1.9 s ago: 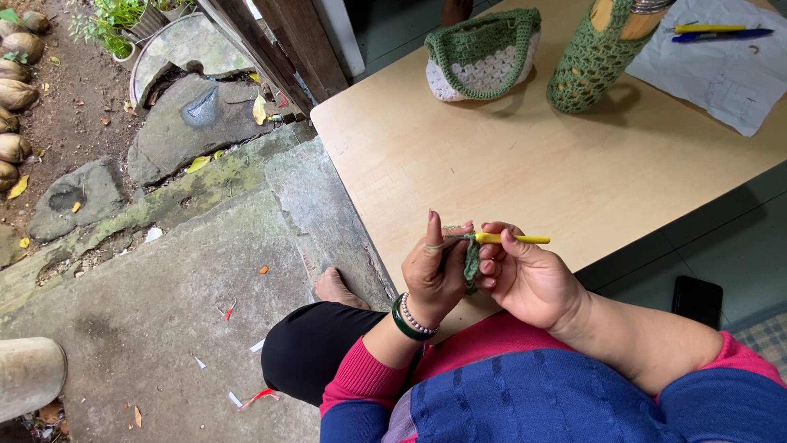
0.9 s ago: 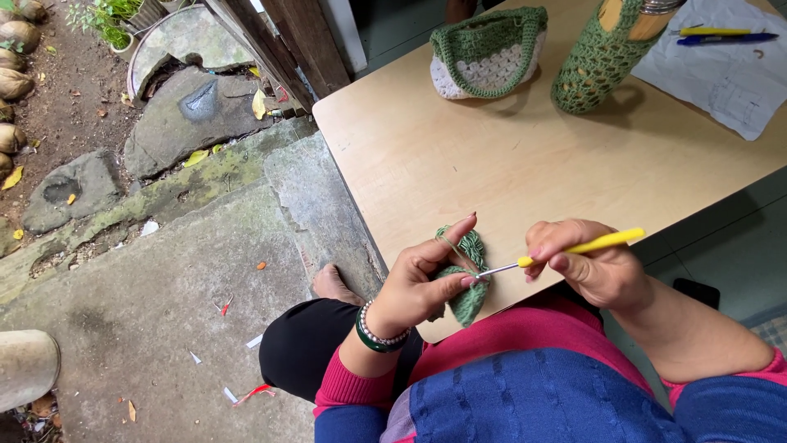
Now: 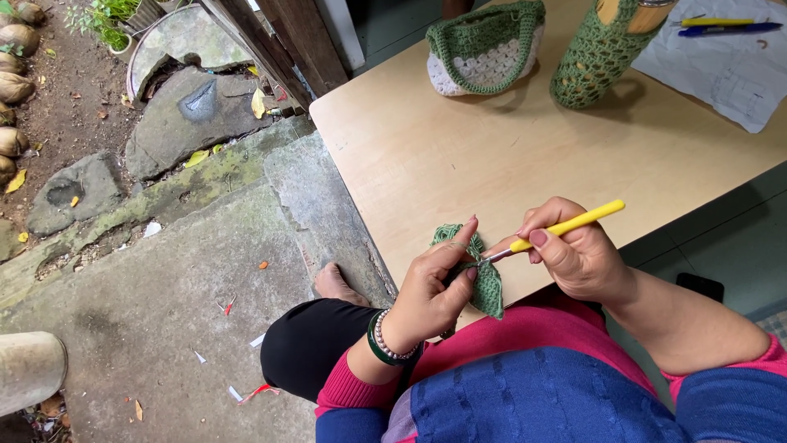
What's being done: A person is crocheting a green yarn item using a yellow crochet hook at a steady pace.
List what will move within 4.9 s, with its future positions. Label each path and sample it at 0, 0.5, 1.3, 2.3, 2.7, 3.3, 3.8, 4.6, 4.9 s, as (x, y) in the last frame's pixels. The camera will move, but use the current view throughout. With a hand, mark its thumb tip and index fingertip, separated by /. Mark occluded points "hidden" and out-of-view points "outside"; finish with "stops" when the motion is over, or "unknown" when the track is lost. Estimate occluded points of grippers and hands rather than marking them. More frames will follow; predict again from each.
yellow crochet hook: (550, 231) (517, 283) (550, 251) (527, 232) (556, 254) (528, 225) (544, 225) (513, 290) (527, 289)
green crocheted strip: (484, 287) (485, 273) (476, 274) (470, 267) (463, 294) (487, 273) (483, 284) (480, 269) (475, 283)
left hand: (473, 272)/(476, 223) (479, 267)/(467, 211) (475, 257)/(470, 207) (462, 250)/(442, 203) (464, 274)/(467, 222) (485, 260)/(469, 208) (470, 268)/(471, 221) (476, 261)/(462, 209) (475, 267)/(483, 222)
right hand: (532, 235)/(524, 233) (492, 272)/(484, 264) (534, 254)/(521, 251) (524, 239)/(510, 228) (537, 267)/(521, 259) (521, 221)/(511, 226) (534, 225)/(527, 232) (495, 269)/(476, 261) (499, 294)/(490, 290)

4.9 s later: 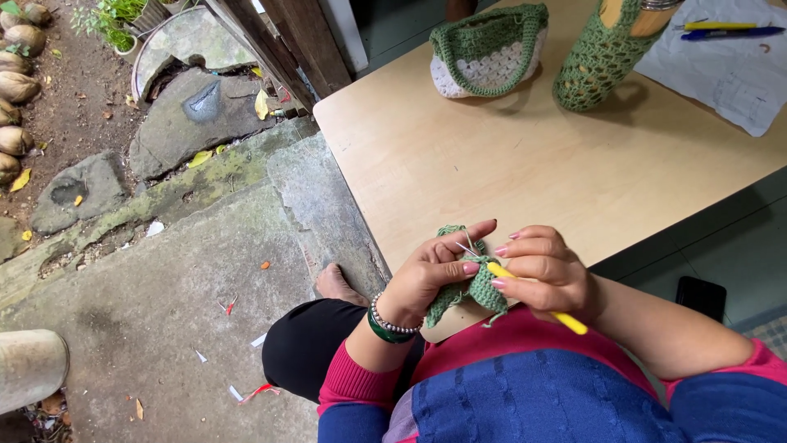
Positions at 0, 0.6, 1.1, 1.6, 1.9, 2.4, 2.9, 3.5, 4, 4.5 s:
yellow crochet hook: (529, 292) (528, 236) (502, 236) (534, 250) (552, 258) (557, 246) (580, 147) (496, 254) (517, 180) (544, 167)
green crocheted strip: (477, 285) (481, 264) (473, 243) (475, 262) (476, 281) (473, 284) (492, 166) (478, 287) (485, 212) (514, 221)
left hand: (477, 269)/(485, 225) (473, 250)/(463, 203) (468, 239)/(453, 210) (470, 260)/(450, 206) (470, 275)/(468, 219) (469, 275)/(480, 229) (453, 156)/(511, 72) (477, 293)/(492, 260) (457, 209)/(468, 166) (485, 208)/(487, 157)
right hand: (501, 297)/(492, 292) (523, 233)/(512, 230) (504, 230)/(489, 226) (525, 257)/(514, 246) (536, 267)/(523, 258) (553, 251)/(538, 250) (556, 153)/(544, 144) (482, 255)/(478, 257) (514, 171)/(501, 172) (538, 170)/(525, 167)

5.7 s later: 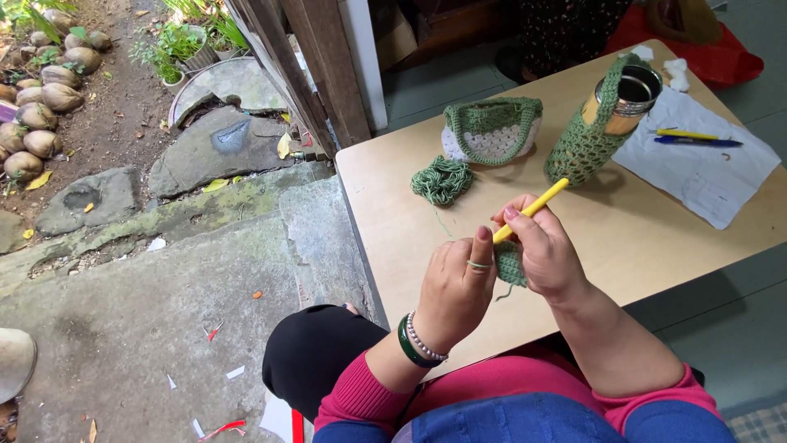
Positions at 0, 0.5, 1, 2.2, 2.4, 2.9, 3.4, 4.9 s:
yellow crochet hook: (526, 214) (513, 223) (537, 231) (548, 251) (562, 247) (541, 242) (549, 244) (561, 262)
green crocheted strip: (509, 262) (499, 275) (495, 286) (510, 277) (509, 279) (521, 295) (558, 296) (514, 292)
left hand: (481, 255)/(489, 225) (472, 274)/(464, 202) (478, 287)/(459, 207) (499, 265)/(455, 196) (466, 240)/(446, 193) (442, 224)/(464, 213) (483, 247)/(471, 258) (503, 286)/(490, 228)
right hand: (509, 210)/(499, 216) (487, 226)/(486, 240) (510, 228)/(504, 239) (536, 242)/(529, 246) (545, 241)/(537, 247) (521, 241)/(519, 255) (525, 253)/(532, 268) (529, 263)/(541, 261)

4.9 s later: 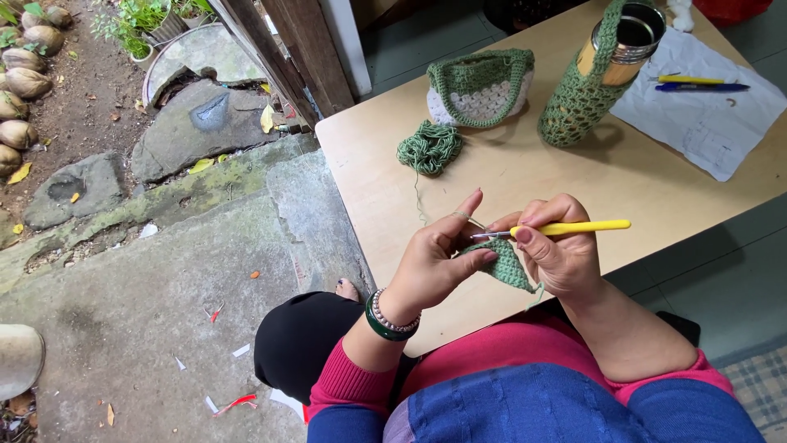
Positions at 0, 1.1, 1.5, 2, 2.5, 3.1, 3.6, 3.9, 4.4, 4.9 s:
yellow crochet hook: (551, 229) (567, 238) (566, 242) (564, 246) (521, 291) (556, 292) (527, 231) (510, 235) (547, 248) (569, 273)
green crocheted strip: (503, 262) (491, 276) (492, 277) (494, 270) (483, 254) (481, 269) (487, 248) (478, 235) (478, 269) (461, 295)
left hand: (493, 256)/(477, 196) (481, 261)/(480, 207) (482, 258)/(481, 207) (483, 256)/(483, 207) (486, 250)/(467, 196) (479, 262)/(489, 217) (485, 240)/(477, 197) (476, 229)/(457, 203) (477, 259)/(462, 201) (474, 283)/(495, 229)
right hand: (517, 232)/(530, 228) (531, 243)/(542, 238) (528, 245)/(539, 242) (519, 247)/(530, 241) (492, 265)/(496, 264) (520, 286)/(515, 281) (516, 223)/(506, 220) (507, 228)/(493, 222) (531, 255)/(518, 243) (542, 285)/(529, 277)

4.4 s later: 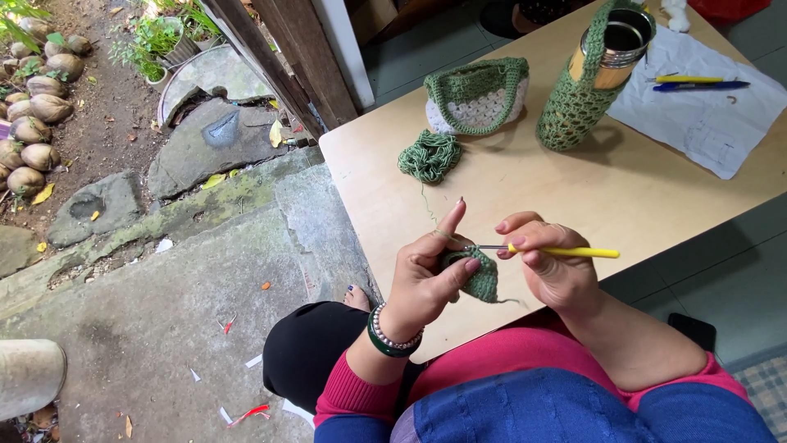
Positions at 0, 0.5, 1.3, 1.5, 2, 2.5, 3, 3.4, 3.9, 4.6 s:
yellow crochet hook: (545, 250) (564, 274) (565, 268) (546, 262) (545, 230) (554, 247) (524, 306) (563, 288) (517, 237) (572, 267)
green crocheted strip: (476, 273) (460, 298) (478, 295) (495, 290) (490, 288) (487, 274) (472, 280) (483, 268) (477, 235) (479, 283)
left hand: (475, 263)/(459, 207) (472, 287)/(491, 233) (480, 283)/(501, 236) (498, 281)/(500, 228) (490, 275)/(492, 234) (481, 269)/(487, 225) (490, 262)/(494, 231) (487, 262)/(486, 224) (470, 235)/(458, 209) (477, 271)/(478, 222)
right hand: (528, 257)/(516, 246) (538, 286)/(526, 279) (536, 273)/(522, 273) (520, 265)/(513, 261) (527, 231)/(526, 236) (519, 247)/(515, 244) (491, 277)/(492, 281) (530, 287)/(523, 277) (506, 229)/(493, 225) (533, 274)/(529, 267)

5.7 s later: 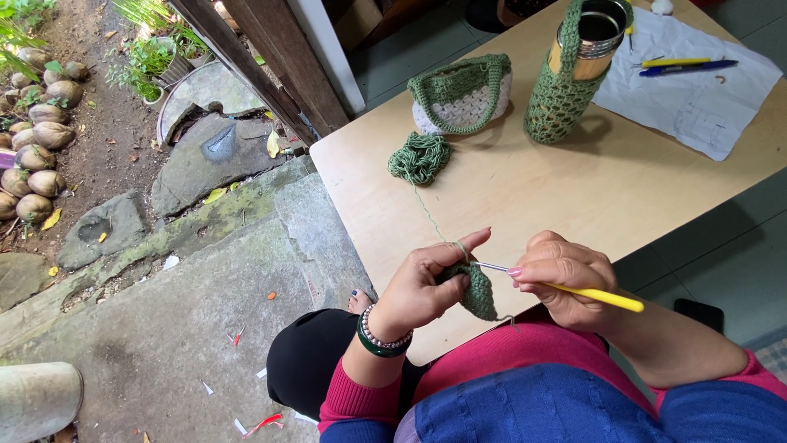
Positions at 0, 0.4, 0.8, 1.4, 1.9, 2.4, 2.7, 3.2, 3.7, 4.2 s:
yellow crochet hook: (557, 283) (573, 275) (545, 254) (497, 253) (497, 254) (508, 254) (495, 261) (484, 274) (575, 229) (544, 259)
green crocheted strip: (473, 289) (452, 292) (469, 271) (471, 272) (472, 273) (457, 262) (462, 266) (463, 265) (464, 256) (471, 260)
left hand: (467, 278)/(486, 237) (446, 279)/(470, 237) (462, 268)/(472, 223) (468, 273)/(482, 247) (470, 271)/(483, 245) (453, 263)/(470, 226) (457, 266)/(471, 228) (458, 268)/(477, 231) (460, 242)/(469, 214) (471, 250)/(478, 217)
right hand: (519, 284)/(512, 280) (530, 280)/(526, 278) (514, 247)/(503, 243) (487, 255)/(479, 256) (490, 254)/(478, 258) (501, 240)/(492, 240) (481, 249)/(470, 245) (486, 246)/(481, 247) (562, 216)/(530, 218) (508, 250)/(500, 243)

